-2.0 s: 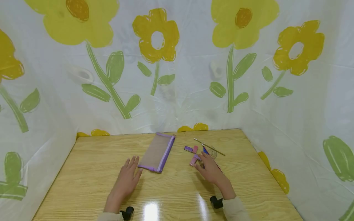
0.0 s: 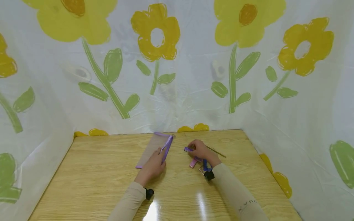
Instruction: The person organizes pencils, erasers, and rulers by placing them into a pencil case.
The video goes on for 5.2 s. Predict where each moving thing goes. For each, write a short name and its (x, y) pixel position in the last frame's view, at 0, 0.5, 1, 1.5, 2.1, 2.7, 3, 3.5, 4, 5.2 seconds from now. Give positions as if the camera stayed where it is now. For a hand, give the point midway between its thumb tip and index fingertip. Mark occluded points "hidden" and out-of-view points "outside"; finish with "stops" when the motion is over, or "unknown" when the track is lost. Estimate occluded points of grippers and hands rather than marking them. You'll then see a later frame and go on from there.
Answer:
purple eraser: (188, 150) (188, 150) (188, 146) (187, 146) (182, 145) (174, 143) (170, 143) (165, 142) (166, 141) (155, 152)
left hand: (164, 156) (159, 151) (150, 148) (147, 148) (148, 147) (152, 148) (151, 148) (152, 148) (150, 148) (147, 149)
right hand: (187, 151) (188, 152) (187, 148) (185, 148) (181, 148) (173, 146) (169, 146) (165, 144) (164, 143) (164, 140)

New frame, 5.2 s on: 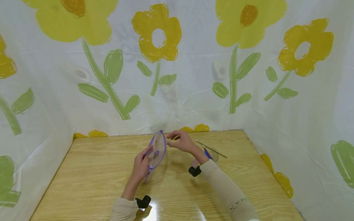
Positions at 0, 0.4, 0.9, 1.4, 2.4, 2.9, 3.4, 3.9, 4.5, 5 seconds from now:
purple mesh pencil case: (157, 152) (155, 153) (152, 152) (152, 153) (151, 156) stops
left hand: (148, 151) (146, 152) (144, 152) (143, 153) (143, 156) stops
right hand: (166, 142) (170, 146) (179, 154) (190, 158) (197, 163) stops

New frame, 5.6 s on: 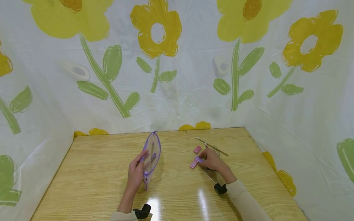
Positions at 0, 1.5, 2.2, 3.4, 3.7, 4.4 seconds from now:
light purple eraser: (199, 160) (197, 152) (188, 154) (173, 148) (169, 148) (164, 152)
right hand: (198, 162) (194, 154) (186, 155) (170, 151) (166, 151) (160, 155)

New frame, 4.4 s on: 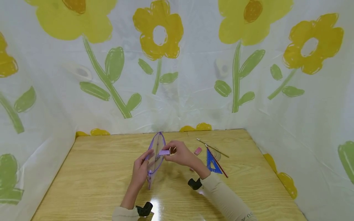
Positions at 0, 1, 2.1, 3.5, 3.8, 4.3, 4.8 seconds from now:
right hand: (161, 156) (160, 158) (170, 163) (183, 169) (185, 167) (190, 166) (195, 166)

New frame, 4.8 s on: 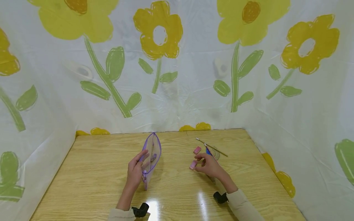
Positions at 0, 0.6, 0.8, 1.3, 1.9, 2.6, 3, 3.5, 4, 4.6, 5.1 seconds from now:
pink eraser in shiny wrapper: (194, 165) (193, 165) (192, 166) (190, 167) (191, 167) (188, 161) (181, 157) (169, 148) (163, 145) (159, 143) (159, 143)
right hand: (194, 164) (194, 167) (192, 167) (189, 170) (189, 169) (187, 164) (181, 159) (168, 151) (163, 147) (158, 144) (158, 145)

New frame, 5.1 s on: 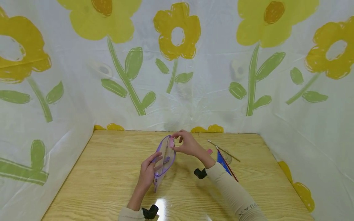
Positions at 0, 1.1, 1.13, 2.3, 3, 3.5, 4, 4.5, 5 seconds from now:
pink eraser in shiny wrapper: (171, 142) (164, 160) (164, 160) (164, 160) (164, 159) (164, 156) stops
right hand: (170, 144) (172, 144) (172, 145) (188, 157) (195, 160) (198, 160) (201, 158) (205, 157) (207, 157)

